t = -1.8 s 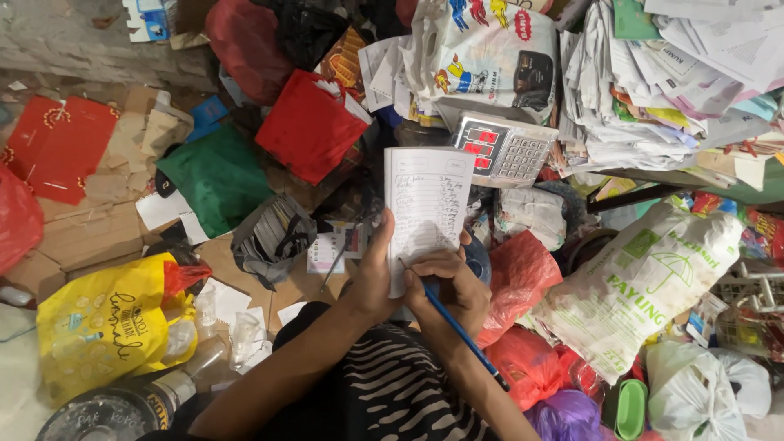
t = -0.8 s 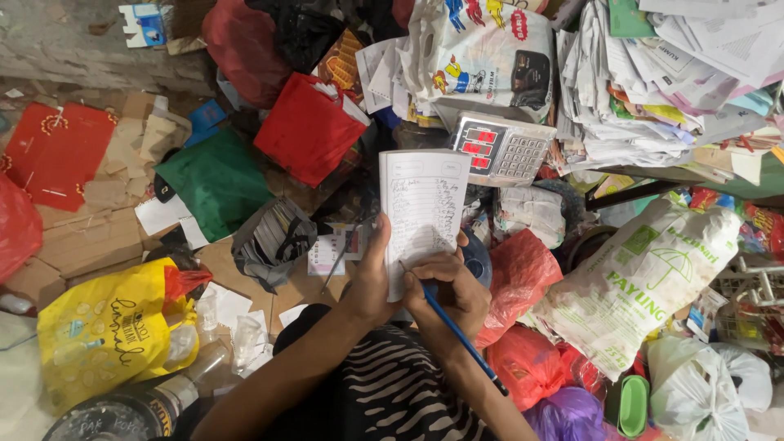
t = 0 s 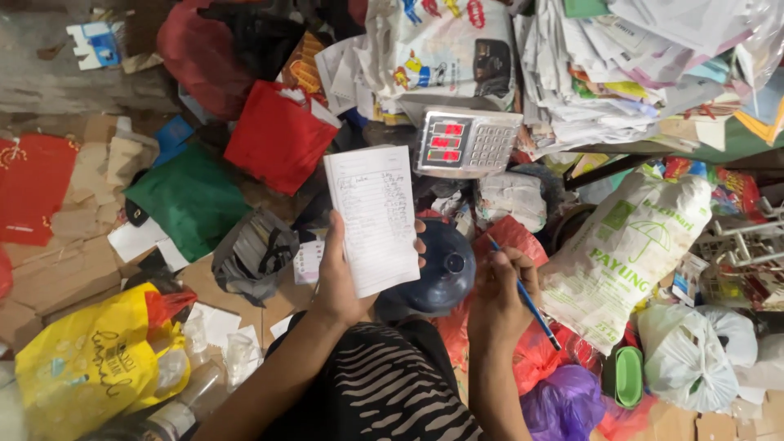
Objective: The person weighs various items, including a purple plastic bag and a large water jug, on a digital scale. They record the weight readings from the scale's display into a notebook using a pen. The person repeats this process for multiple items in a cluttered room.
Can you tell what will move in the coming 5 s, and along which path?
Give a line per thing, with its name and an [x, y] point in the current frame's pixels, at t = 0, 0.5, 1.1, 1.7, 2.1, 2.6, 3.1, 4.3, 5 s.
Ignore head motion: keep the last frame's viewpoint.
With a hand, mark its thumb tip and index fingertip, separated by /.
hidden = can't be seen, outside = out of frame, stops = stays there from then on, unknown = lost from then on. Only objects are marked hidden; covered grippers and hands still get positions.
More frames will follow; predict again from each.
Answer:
white lined notebook: [374, 220] [430, 221] [468, 235] [476, 240] [472, 238] [469, 231] [466, 229] [465, 228] [444, 240]
blue pen: [524, 293] [503, 323] [538, 319] [539, 323] [538, 324] [534, 320] [533, 317] [546, 321] [604, 316]
left hand: [329, 212]/[402, 205] [386, 216]/[456, 209] [428, 241]/[488, 219] [438, 248]/[493, 224] [430, 244]/[490, 221] [425, 233]/[485, 211] [424, 229]/[490, 212] [421, 225]/[489, 208] [403, 244]/[463, 213]
right hand: [504, 260]/[504, 257] [463, 288]/[474, 285] [500, 283]/[513, 278] [501, 286]/[515, 284] [501, 284]/[514, 281] [499, 280]/[512, 277] [499, 276]/[513, 273] [513, 281]/[525, 281] [569, 265]/[576, 269]

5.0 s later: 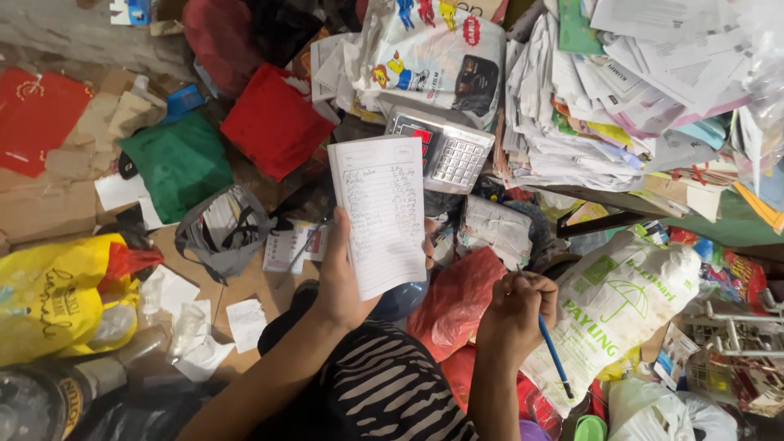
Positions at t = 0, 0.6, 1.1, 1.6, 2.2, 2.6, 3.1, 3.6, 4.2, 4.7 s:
white lined notebook: [381, 216] [398, 275] [321, 319] [201, 357] [128, 394] outside outside outside outside outside
blue pen: [548, 342] [524, 356] [433, 294] [399, 252] [379, 256] [300, 288] [126, 339] outside outside [87, 395]
large blue water jug: [387, 279] [387, 279] [387, 279] [363, 268] [348, 274] [264, 321] [139, 371] outside outside outside
left hand: [333, 207]/[409, 197] [358, 276]/[423, 260] [314, 326]/[340, 302] [195, 365]/[228, 325] [117, 406]/[154, 360] outside outside outside outside outside
right hand: [523, 282]/[528, 288] [481, 312]/[493, 317] [425, 294]/[425, 285] [382, 271]/[398, 240] [366, 276]/[379, 250] [293, 314]/[303, 282] [136, 373]/[119, 340] outside outside [97, 400]/[114, 391]

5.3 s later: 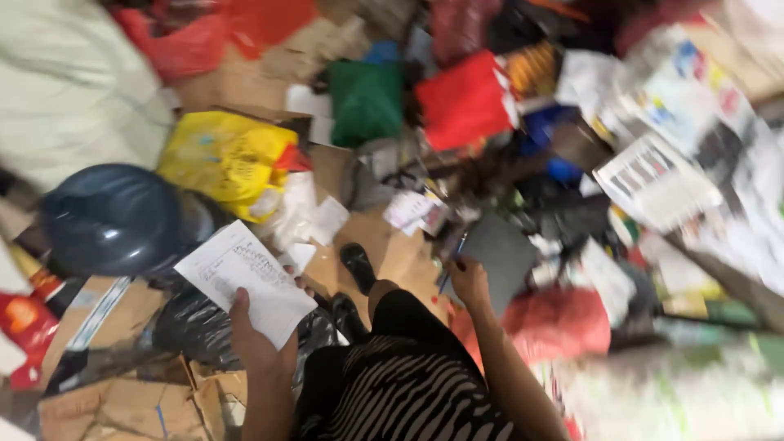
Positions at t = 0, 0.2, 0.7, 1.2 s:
white lined notebook: [245, 284] [302, 267] [423, 228] [507, 233]
blue pen: [452, 262] [490, 308] [557, 324] [617, 255]
left hand: [238, 293]/[266, 262] [297, 271]/[324, 250] [422, 233]/[439, 220] [512, 235]/[518, 224]
right hand: [445, 263]/[452, 266] [482, 301]/[485, 308] [552, 319]/[555, 315] [604, 262]/[619, 247]

